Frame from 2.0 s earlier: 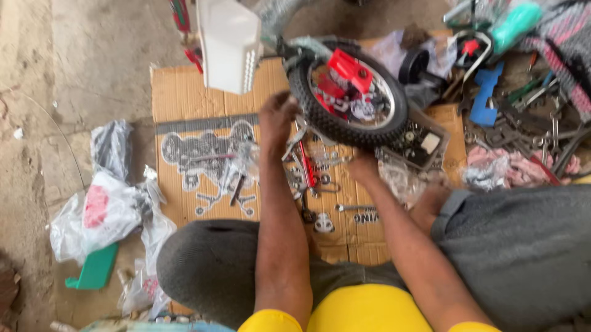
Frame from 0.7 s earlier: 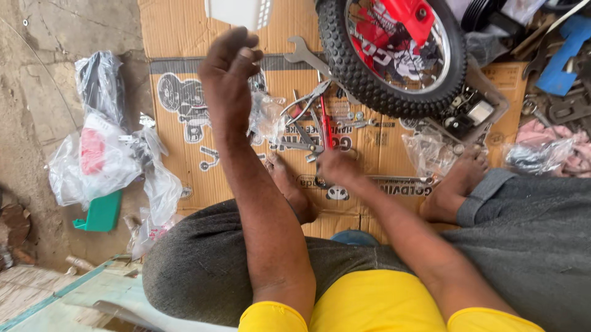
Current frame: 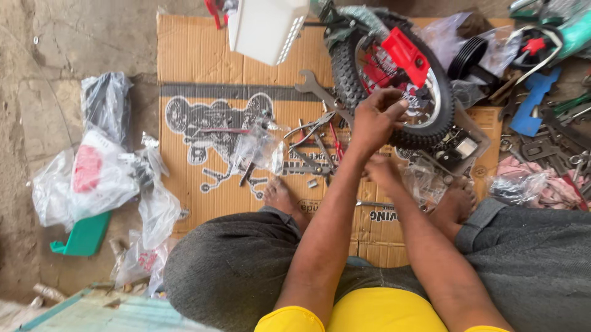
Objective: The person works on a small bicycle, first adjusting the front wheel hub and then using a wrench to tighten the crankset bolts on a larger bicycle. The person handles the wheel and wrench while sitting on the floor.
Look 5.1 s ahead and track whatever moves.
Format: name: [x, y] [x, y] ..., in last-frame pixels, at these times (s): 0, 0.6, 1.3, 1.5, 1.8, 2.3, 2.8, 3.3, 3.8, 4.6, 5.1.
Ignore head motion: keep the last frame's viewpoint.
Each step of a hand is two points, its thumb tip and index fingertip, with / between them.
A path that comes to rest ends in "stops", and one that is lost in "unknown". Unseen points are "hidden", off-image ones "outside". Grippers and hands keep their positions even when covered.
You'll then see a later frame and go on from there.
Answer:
small children's bicycle with white basket: [356, 51] [369, 41] [290, 49] [299, 40] [299, 18] [283, 9] outside outside outside outside outside
left hand: [406, 104]/[403, 95] [378, 101]/[357, 98] [276, 117]/[250, 117] [274, 98]/[250, 91] [303, 90]/[296, 85] [311, 81]/[307, 82] [312, 86]/[312, 84] [322, 87]/[320, 84] [322, 84]/[320, 85] [321, 74]/[314, 83] [323, 74]/[314, 84]
right hand: [358, 158]/[355, 160] [458, 113]/[432, 107] [353, 142]/[345, 155] [375, 139]/[374, 146] [384, 124]/[381, 107] [375, 118]/[385, 110] [328, 82]/[333, 69] [329, 83]/[328, 75] [327, 87]/[320, 76] [321, 74]/[318, 60] [327, 65]/[312, 58]

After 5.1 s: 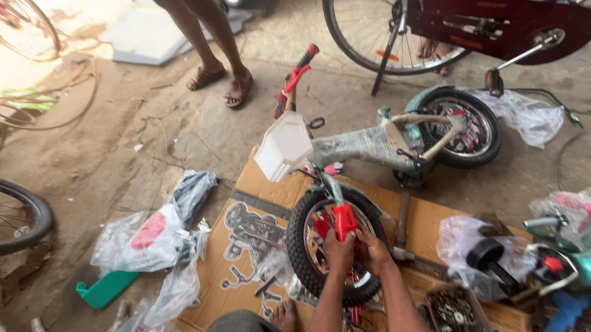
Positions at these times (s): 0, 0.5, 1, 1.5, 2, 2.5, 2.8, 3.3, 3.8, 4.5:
small children's bicycle with white basket: [351, 152] [346, 154] [355, 156] [353, 154] [349, 148] [336, 169] [331, 171] [336, 165] [344, 137] [347, 124]
left hand: [351, 231]/[343, 235] [345, 232]/[335, 235] [342, 241]/[328, 240] [348, 239]/[334, 237] [340, 234]/[321, 228] [258, 207]/[221, 198] [270, 192]/[232, 185] [280, 164]/[241, 162] [230, 158]/[232, 159] [273, 125]/[276, 127]
right hand: [356, 226]/[347, 216] [347, 228]/[338, 217] [413, 214]/[408, 207] [435, 150]/[436, 149] [428, 137]/[427, 136] [406, 183]/[401, 185] [402, 202]/[406, 192] [274, 269]/[255, 228] [285, 213]/[278, 172] [431, 172]/[435, 147]

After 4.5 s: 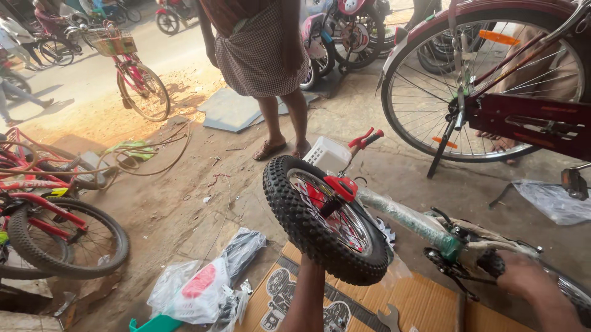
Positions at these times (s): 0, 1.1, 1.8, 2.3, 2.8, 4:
small children's bicycle with white basket: [397, 217] [412, 227] [466, 244] [494, 277] [465, 251] [454, 234]
left hand: [323, 211]/[326, 213] [313, 214]/[317, 218] [347, 206]/[352, 224] [396, 237]/[403, 255] [344, 230]/[356, 246] [359, 228]/[367, 224]
right hand: [497, 284]/[501, 254] [475, 280]/[477, 274] [534, 287]/[536, 279] [550, 306]/[557, 299] [521, 276]/[527, 269] [499, 228]/[475, 224]

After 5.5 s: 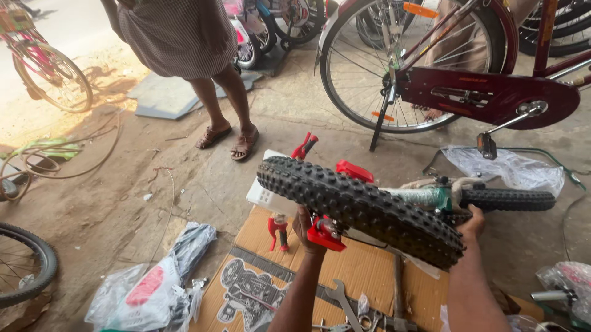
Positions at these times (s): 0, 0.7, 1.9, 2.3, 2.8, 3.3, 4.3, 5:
small children's bicycle with white basket: [397, 203] [375, 181] [263, 263] [254, 270] [234, 269] [253, 271] [242, 275] [242, 275]
left hand: [299, 211]/[316, 203] [260, 190]/[277, 190] [116, 247]/[122, 247] [158, 258]/[149, 258] [273, 270]/[267, 267] [345, 330]/[342, 318] outside outside
right hand: [472, 194]/[460, 192] [462, 182]/[457, 171] [301, 316]/[319, 279] [329, 322]/[331, 290] [353, 303]/[355, 283] [373, 316]/[375, 297] outside outside

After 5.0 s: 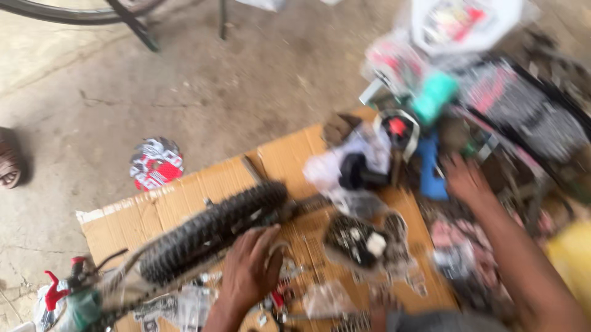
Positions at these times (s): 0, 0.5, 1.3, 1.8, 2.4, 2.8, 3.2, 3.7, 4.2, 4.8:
flat open-ended wrench: hidden [446, 175] [376, 253] hidden hidden hidden hidden outside hidden outside
left hand: [278, 251]/[274, 230] [268, 244]/[256, 228] outside unknown
right hand: [450, 173]/[441, 151] [451, 187]/[447, 178] outside/[143, 289] unknown

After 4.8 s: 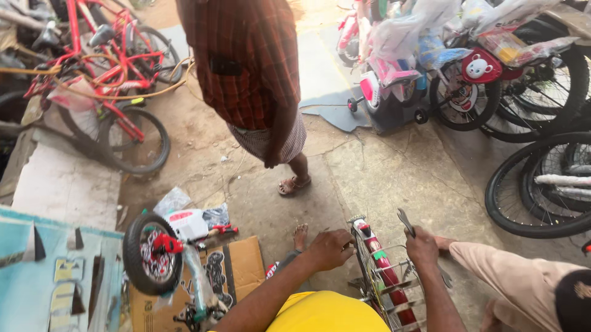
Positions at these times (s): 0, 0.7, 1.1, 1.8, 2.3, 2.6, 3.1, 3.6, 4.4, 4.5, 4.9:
flat open-ended wrench: [420, 244] [407, 237] [401, 233] [415, 248] [417, 259] [415, 256] [417, 262] outside outside outside outside
left hand: [353, 252]/[351, 245] [362, 185]/[364, 183] [395, 238]/[399, 235] [390, 232]/[407, 241] [421, 196]/[424, 199] [438, 204]/[441, 207] [484, 231]/[486, 236] [551, 319]/[553, 323] outside outside outside
right hand: [403, 224]/[409, 227] [408, 232]/[410, 232] [407, 223]/[414, 223] [432, 252]/[430, 257] [424, 252]/[417, 257] [422, 253]/[419, 259] [427, 258]/[422, 264] [487, 326]/outside [540, 320]/[532, 328] outside outside

